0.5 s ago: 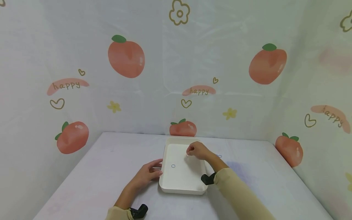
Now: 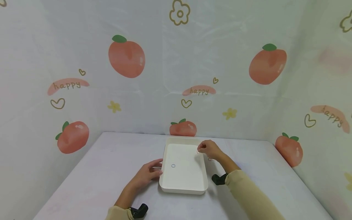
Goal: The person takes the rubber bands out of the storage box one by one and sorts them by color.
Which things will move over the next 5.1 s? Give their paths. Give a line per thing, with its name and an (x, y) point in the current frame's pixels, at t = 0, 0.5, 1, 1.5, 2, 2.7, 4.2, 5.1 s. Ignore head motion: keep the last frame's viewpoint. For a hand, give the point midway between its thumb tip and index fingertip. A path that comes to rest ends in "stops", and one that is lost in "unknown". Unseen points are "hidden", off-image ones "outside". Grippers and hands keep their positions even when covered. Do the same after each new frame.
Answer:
red rubber band: (198, 152) (208, 154) (218, 159) (222, 160) stops
right hand: (197, 152) (208, 154) (218, 159) (222, 162) (222, 161) (218, 151) (183, 154) (172, 166)

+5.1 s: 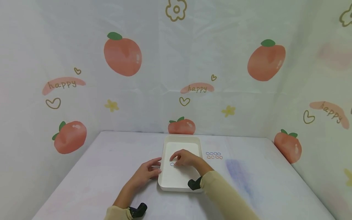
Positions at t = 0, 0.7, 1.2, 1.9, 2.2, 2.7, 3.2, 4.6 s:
blue rubber band: (172, 164) (173, 165) (173, 165) (185, 160) (192, 157) (205, 158) (216, 160) (223, 154)
right hand: (171, 165) (172, 168) (173, 166) (183, 160) (190, 157) (205, 158) (215, 161) (223, 154)

